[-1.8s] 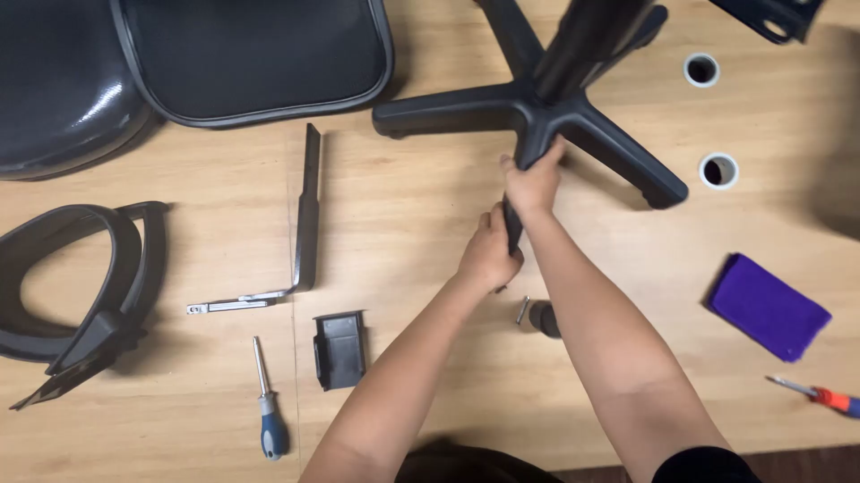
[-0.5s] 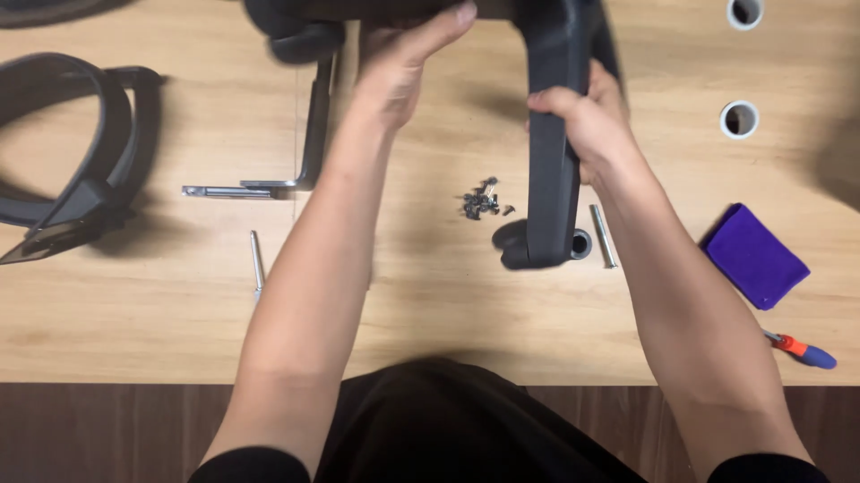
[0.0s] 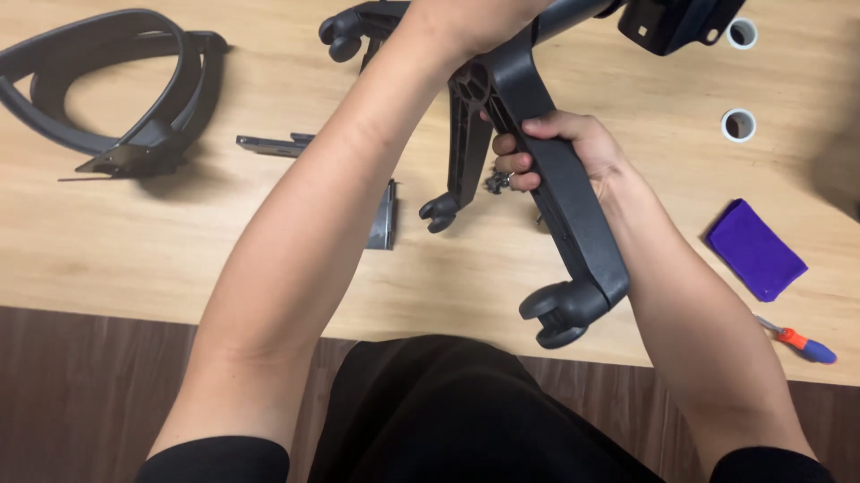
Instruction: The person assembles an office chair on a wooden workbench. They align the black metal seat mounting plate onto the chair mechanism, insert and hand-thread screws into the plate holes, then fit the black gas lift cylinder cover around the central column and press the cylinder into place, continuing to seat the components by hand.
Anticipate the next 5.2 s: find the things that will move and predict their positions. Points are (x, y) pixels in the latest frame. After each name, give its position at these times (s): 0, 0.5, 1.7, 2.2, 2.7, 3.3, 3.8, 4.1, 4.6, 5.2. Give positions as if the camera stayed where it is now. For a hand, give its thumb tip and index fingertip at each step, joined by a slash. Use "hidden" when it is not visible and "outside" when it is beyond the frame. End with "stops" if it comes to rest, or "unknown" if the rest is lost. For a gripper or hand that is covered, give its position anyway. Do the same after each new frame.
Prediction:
black five-star chair base with column and mounting plate: (486, 74) (432, 162) (384, 213) (430, 257) (416, 259) (441, 232) (446, 242) (457, 245) (441, 227) (457, 203)
black L-shaped metal bracket: (298, 145) (298, 145) (298, 145) (298, 145) (298, 145) (298, 145) (298, 145) (298, 145) (298, 145) (356, 115)
right hand: (531, 128)/(490, 119) (501, 192)/(449, 176) (537, 114)/(445, 148) (580, 79)/(485, 141) (464, 139)/(435, 182) (461, 222)/(456, 165) (475, 265)/(462, 209) (488, 269)/(481, 211) (496, 168)/(482, 142) (493, 83)/(491, 75)

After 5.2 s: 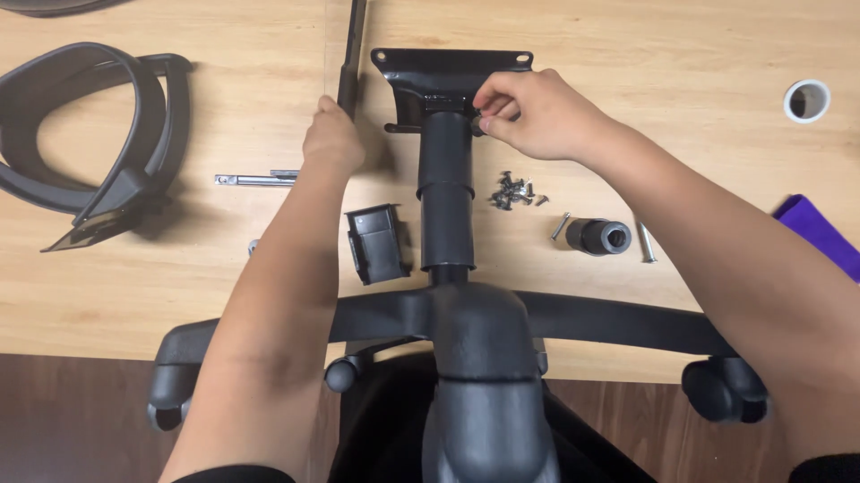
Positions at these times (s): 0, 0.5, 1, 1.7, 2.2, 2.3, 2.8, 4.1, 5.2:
black five-star chair base with column and mounting plate: (450, 293) (450, 293) (460, 301) (460, 301) (460, 301) (460, 301) (451, 311) (459, 318) hidden
black L-shaped metal bracket: (345, 107) (348, 117) (366, 121) (730, 124) (659, 143) (650, 144) (604, 146) (606, 139) (596, 141)
left hand: (352, 145)/(328, 112) (333, 141)/(320, 128) (390, 86)/(366, 63) (605, 163)/(632, 110) (543, 163)/(532, 144) (537, 165)/(528, 145) (523, 167)/(517, 148) (510, 140)/(507, 117) unknown
right hand: (484, 124)/(482, 108) (468, 133)/(464, 117) (463, 82)/(453, 65) (633, 80)/(654, 54) (620, 110)/(617, 93) (610, 115)/(609, 82) (595, 122)/(591, 87) (545, 164)/(549, 126) (552, 164)/(560, 135)

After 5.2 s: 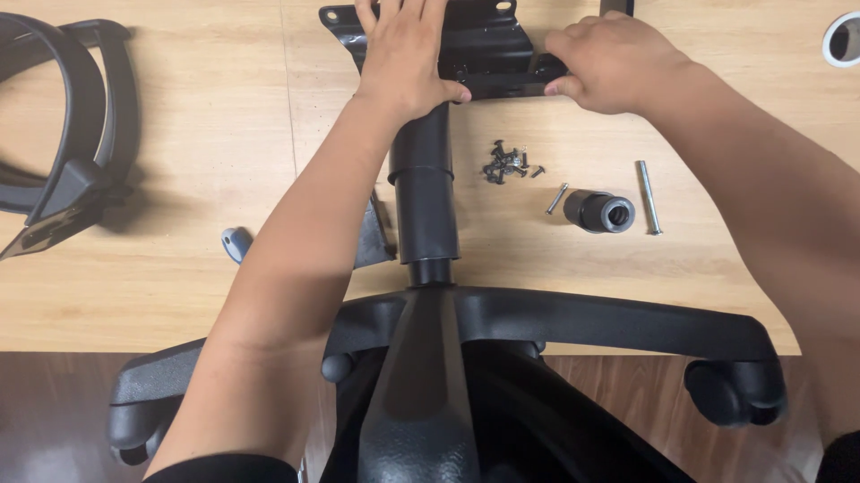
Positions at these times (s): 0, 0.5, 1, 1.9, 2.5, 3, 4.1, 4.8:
right hand: (550, 95)/(559, 58) (560, 103)/(568, 71) (572, 89)/(565, 76) (583, 79)/(582, 60) (590, 77)/(590, 62) (574, 91)/(572, 79) (563, 89)/(563, 81) (552, 94)/(552, 82)

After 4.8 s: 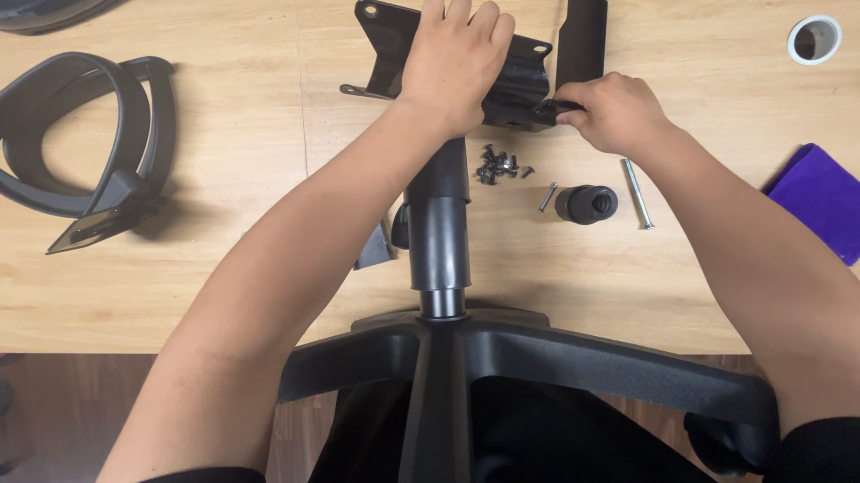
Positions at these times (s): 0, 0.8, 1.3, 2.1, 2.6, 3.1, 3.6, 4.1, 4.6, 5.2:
black L-shaped metal bracket: (575, 89) (563, 93) (565, 91) (568, 92) (581, 93) (590, 95) (588, 104) (587, 111) (590, 87) (598, 97)
short silver bolt: (547, 197) (547, 197) (544, 192) (556, 144) (575, 130) (575, 125) (564, 136) (559, 140) (544, 105) (551, 111)
left hand: (461, 92)/(486, 30) (458, 100)/(487, 35) (465, 109)/(484, 36) (468, 95)/(499, 33) (461, 113)/(480, 36) (456, 127)/(459, 37) (469, 131)/(459, 34) (489, 134)/(504, 106) (529, 141)/(537, 126) (524, 104)/(538, 121)
right hand: (557, 118)/(558, 106) (554, 136)/(571, 121) (546, 203)/(542, 199) (553, 152)/(550, 147) (568, 129)/(566, 125) (575, 121)/(572, 114) (575, 133)/(571, 127) (576, 140)/(571, 135) (577, 109)/(582, 105) (583, 120)/(584, 113)

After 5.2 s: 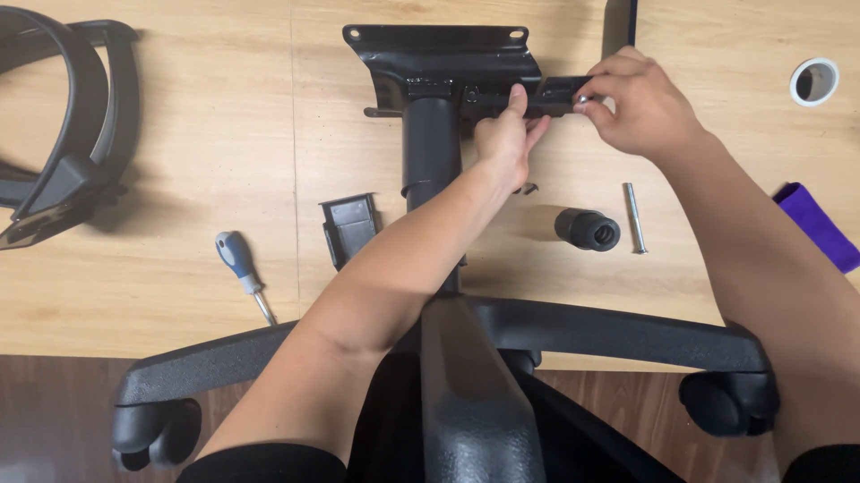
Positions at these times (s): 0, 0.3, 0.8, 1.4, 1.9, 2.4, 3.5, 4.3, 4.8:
black L-shaped metal bracket: (598, 86) (601, 81) (614, 67) (617, 79) (611, 83) (612, 86) (603, 88) (607, 79) (618, 73)
short silver bolt: (582, 99) (584, 93) (501, 66) (481, 84) (479, 93) (483, 89) (546, 38) (551, 47) (485, 85)
left hand: (518, 86)/(530, 105) (518, 84)/(533, 110) (525, 88)/(528, 115) (530, 95)/(530, 114) (526, 99)/(518, 122) (533, 110)/(523, 112) (528, 93)/(541, 121) (529, 94)/(541, 106) (536, 103)/(534, 119)
right hand: (581, 108)/(582, 101) (581, 103)/(588, 97) (509, 63)/(512, 44) (488, 77)/(483, 65) (484, 80)/(481, 70) (488, 78)/(490, 68) (570, 32)/(583, 27) (573, 38)/(579, 30) (496, 76)/(494, 65)

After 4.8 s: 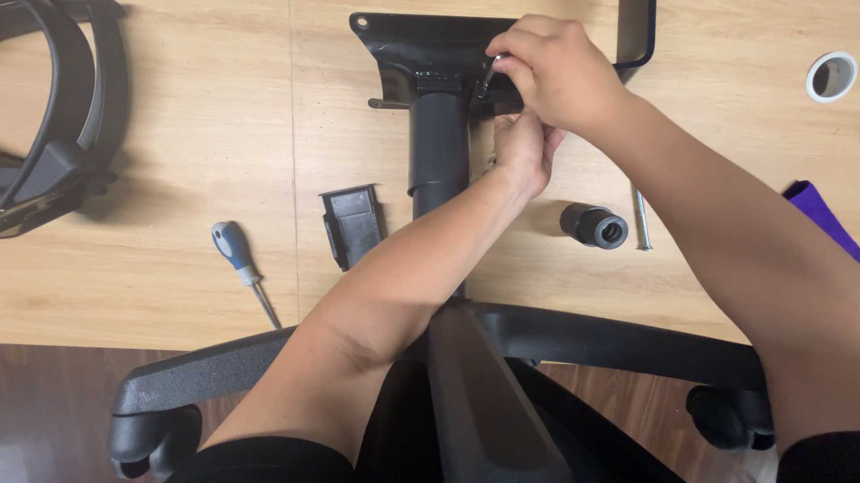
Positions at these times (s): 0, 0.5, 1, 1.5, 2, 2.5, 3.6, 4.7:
black L-shaped metal bracket: (629, 64) (627, 66) (630, 62) (633, 51) (639, 49) (643, 45) (652, 38) (661, 35)
left hand: (539, 91)/(535, 108) (544, 96)/(537, 105) (547, 103)/(530, 109) (541, 91)/(530, 109) (566, 108)/(555, 99) (564, 95)/(582, 96) (572, 93)/(563, 90) (572, 92)/(582, 87)
right hand: (502, 64)/(500, 53) (493, 67)/(498, 57) (486, 67)/(489, 53) (531, 38)/outside (503, 117)/(519, 29) (502, 116)/(523, 33) (517, 106)/(543, 18) (503, 42)/(527, 23)

